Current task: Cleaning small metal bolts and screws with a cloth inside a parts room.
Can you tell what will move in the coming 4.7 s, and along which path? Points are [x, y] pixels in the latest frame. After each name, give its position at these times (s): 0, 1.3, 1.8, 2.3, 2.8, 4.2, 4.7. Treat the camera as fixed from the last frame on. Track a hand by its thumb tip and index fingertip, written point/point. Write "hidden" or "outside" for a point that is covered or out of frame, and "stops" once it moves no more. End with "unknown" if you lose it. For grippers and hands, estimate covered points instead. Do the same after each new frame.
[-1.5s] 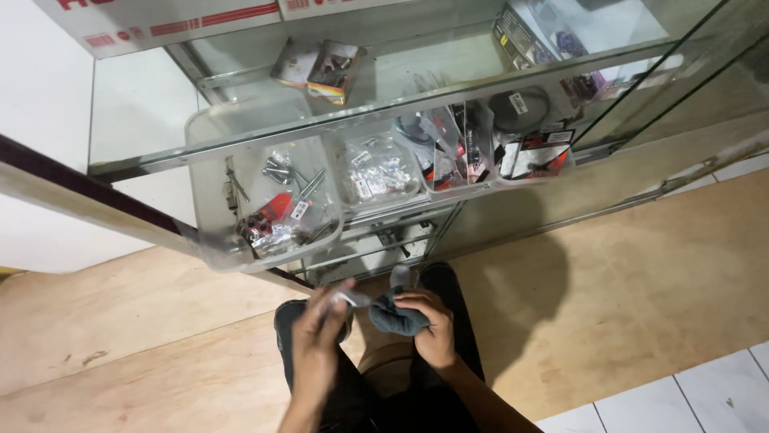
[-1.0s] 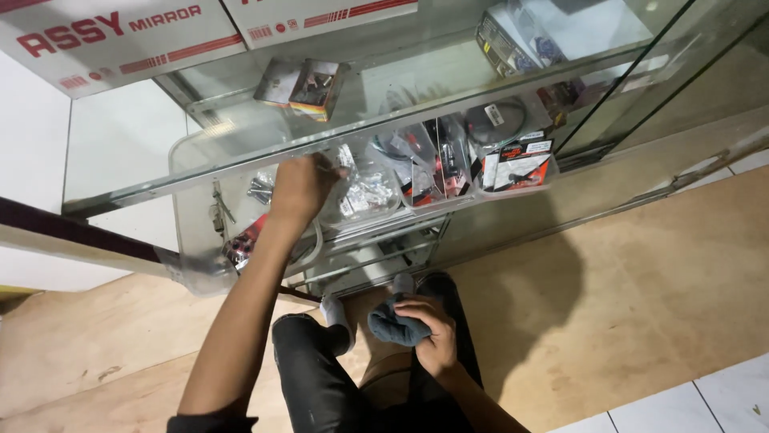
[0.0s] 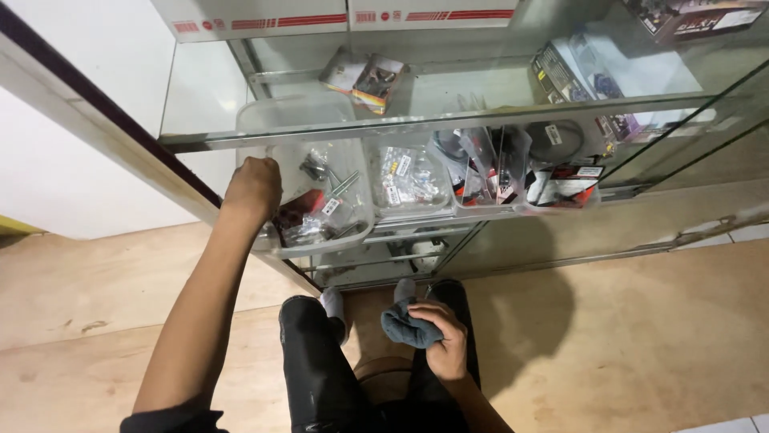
dark gray cloth: [408, 326] [410, 328] [411, 328] [411, 329] [412, 329] [445, 390] [468, 378]
clear rectangular plastic container: hidden hidden hidden hidden hidden [407, 333] [419, 320]
left hand: [273, 186]/[269, 180] [277, 176]/[275, 180] [290, 178]/[278, 179] unknown
right hand: [426, 330]/[412, 312] [431, 335]/[415, 313] [433, 336]/[417, 314] [433, 338]/[417, 313] [429, 334]/[416, 314] [452, 390]/[457, 364] [476, 373]/[470, 351]

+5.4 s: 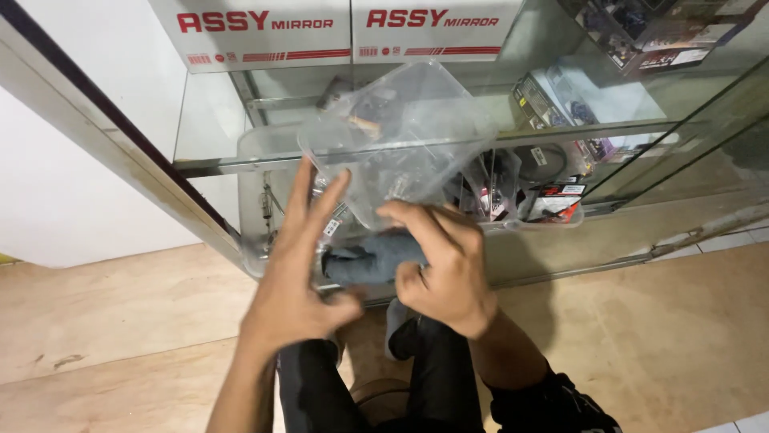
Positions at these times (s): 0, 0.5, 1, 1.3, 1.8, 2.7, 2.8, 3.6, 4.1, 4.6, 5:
dark gray cloth: [375, 260] [383, 280] [430, 347] [502, 276] [505, 235] [482, 221] [481, 215] [542, 308] [548, 280] [541, 251] [542, 248]
clear rectangular plastic container: [396, 138] [360, 98] [350, 98] [332, 92] [333, 88] [345, 88] [352, 86] [537, 259] [544, 211] [549, 192] [550, 188]
plastic tub of orange carded parts: [549, 186] [549, 186] [549, 186] [549, 186] [528, 136] [515, 120] stops
plastic tub of bagged black and red parts: [484, 188] [484, 188] [484, 188] [484, 188] [484, 188] [470, 166] [473, 162] [462, 134] stops
left hand: [355, 281]/[334, 169] [292, 94]/[286, 63] [277, 72]/[265, 44] [279, 68]/[255, 37] [264, 67]/[223, 46] [322, 116]/[287, 85] [324, 115]/[292, 93] [500, 294]/[479, 260] [520, 238]/[500, 223] [526, 231]/[507, 206] [525, 230]/[510, 194]
right hand: [416, 247]/[391, 204] [419, 266]/[387, 217] [456, 333]/[438, 308] [524, 260]/[534, 245] [518, 197]/[533, 180] [489, 198]/[505, 186] [488, 192]/[504, 181] [564, 287]/[576, 272] [567, 259]/[592, 239] [555, 227]/[571, 208] [557, 224]/[571, 206]

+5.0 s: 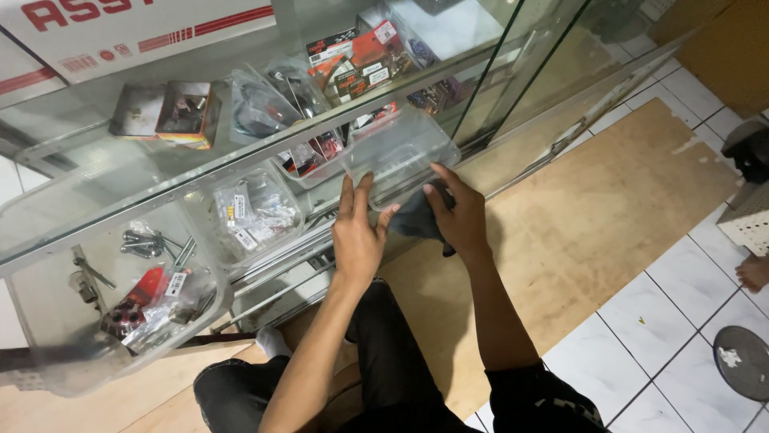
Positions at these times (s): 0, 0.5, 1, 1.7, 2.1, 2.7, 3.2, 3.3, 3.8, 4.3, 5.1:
dark gray cloth: [421, 216] [418, 218] [412, 220] [421, 212] [402, 207] [374, 168] [381, 165] [395, 180] [451, 300] [459, 303] [418, 310]
clear rectangular plastic container: [399, 156] [397, 156] [395, 159] [359, 212] [349, 203] [330, 180] [322, 179] [315, 179] [306, 194] stops
plastic tub of bagged black and red parts: [288, 124] [288, 124] [288, 124] [288, 124] [279, 113] [255, 95] [245, 103] stops
clear bag of silver bolts: [141, 241] [141, 241] [141, 241] [141, 241] [141, 241] [141, 241] [141, 241] [141, 241] [141, 241] [161, 236] [205, 406]
left hand: [396, 206]/[366, 174] [389, 213]/[363, 177] [380, 218]/[360, 180] [365, 264]/[360, 256] [361, 259]/[359, 245] [342, 226]/[332, 221] [342, 222]/[325, 210] [343, 230]/[318, 212] [106, 298]/[97, 284] [167, 234]/[157, 217] [215, 393]/[196, 375]
right hand: [427, 187]/[434, 163] [422, 191]/[427, 166] [417, 192]/[422, 177] [400, 195]/[391, 181] [389, 179]/[378, 174] [362, 151]/[347, 145] [372, 154]/[364, 129] [393, 161]/[392, 133] [454, 266]/[457, 249] [461, 273]/[464, 255] [417, 281]/[416, 268]

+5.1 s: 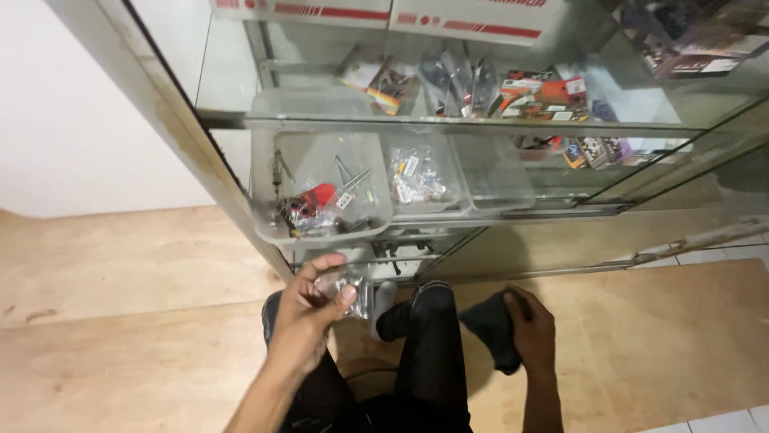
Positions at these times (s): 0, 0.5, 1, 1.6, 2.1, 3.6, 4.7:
dark gray cloth: [493, 325] [465, 297] [381, 303] [417, 293] [405, 331] [398, 306] [430, 314]
clear bag of silver bolts: [346, 292] [368, 309] [374, 329] [372, 316] [363, 316] [368, 328] [436, 234]
left hand: [355, 288]/[345, 268] [342, 306]/[359, 287] [350, 325]/[362, 319] [336, 309]/[362, 295] [335, 307]/[360, 296] [342, 315]/[365, 308] [443, 229]/[445, 216]
right hand: [506, 299]/[507, 289] [500, 289]/[479, 274] [397, 326]/[386, 313] [423, 315]/[427, 302] [426, 349]/[418, 332] [394, 319]/[403, 312] [439, 318]/[442, 307]

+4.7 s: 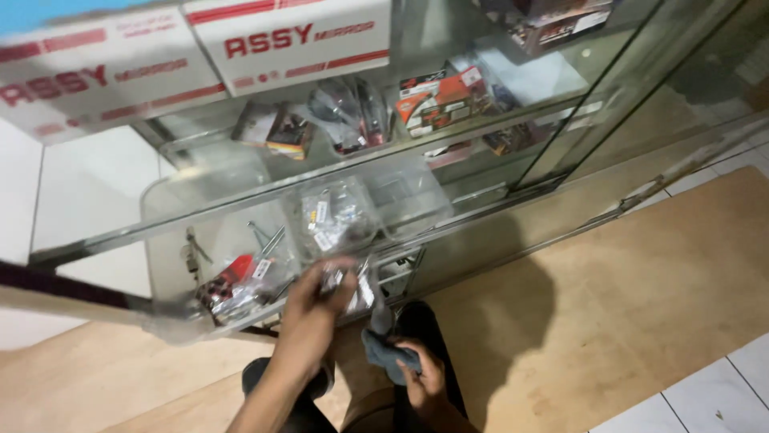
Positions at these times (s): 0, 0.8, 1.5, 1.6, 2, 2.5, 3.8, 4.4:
dark gray cloth: [389, 356] [403, 358] [397, 368] [399, 368] [397, 377] [401, 377] [389, 337] [367, 363]
clear bag of silver bolts: [350, 286] [401, 197] [391, 209] stops
long silver bolt: [273, 242] [273, 242] [273, 242] [273, 242] [289, 233] [250, 244] [344, 398] [358, 385]
left hand: [353, 281]/[354, 266] [398, 186]/[398, 179] [298, 265]/[300, 260] [260, 251]/[259, 246] [274, 239]/[272, 236] [236, 272]/[235, 260] [333, 424]/outside [346, 408]/[363, 421]
right hand: [400, 357]/[399, 345] [413, 361]/[409, 348] [406, 362]/[405, 349] [404, 363]/[404, 350] [403, 367]/[402, 357] [413, 364]/[410, 353] [392, 334]/[393, 317] [369, 361]/[367, 339]

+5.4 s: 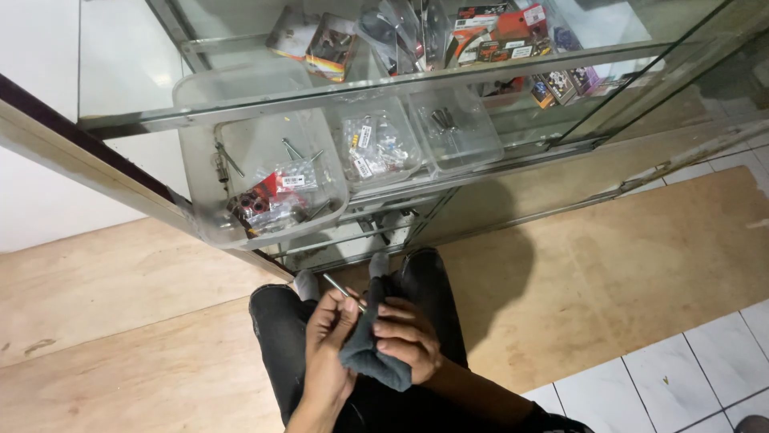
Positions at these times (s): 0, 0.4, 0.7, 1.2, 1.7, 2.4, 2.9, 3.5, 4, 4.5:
dark gray cloth: [374, 343] [388, 333] [393, 323] [409, 285] [410, 281] [389, 301] [396, 297] [403, 310] [398, 308] [400, 294]
long silver bolt: [344, 292] [347, 290] [339, 287] [371, 296] [371, 308] [346, 297] [370, 304] [369, 316] [383, 311] [398, 306]
left hand: [349, 300]/[354, 302] [350, 296]/[355, 293] [345, 296]/[352, 293] [370, 317]/[377, 299] [370, 316]/[379, 297] [363, 300]/[355, 296] [369, 310]/[361, 309] [362, 311]/[362, 331] [356, 305]/[368, 333] [385, 317]/[383, 309]
right hand: [375, 352]/[388, 336] [386, 339]/[408, 324] [396, 323]/[406, 308] [424, 298]/[424, 276] [413, 277]/[417, 265] [395, 297]/[397, 274] [389, 297]/[395, 282] [398, 304]/[404, 287] [395, 311]/[398, 295] [392, 299]/[389, 287]

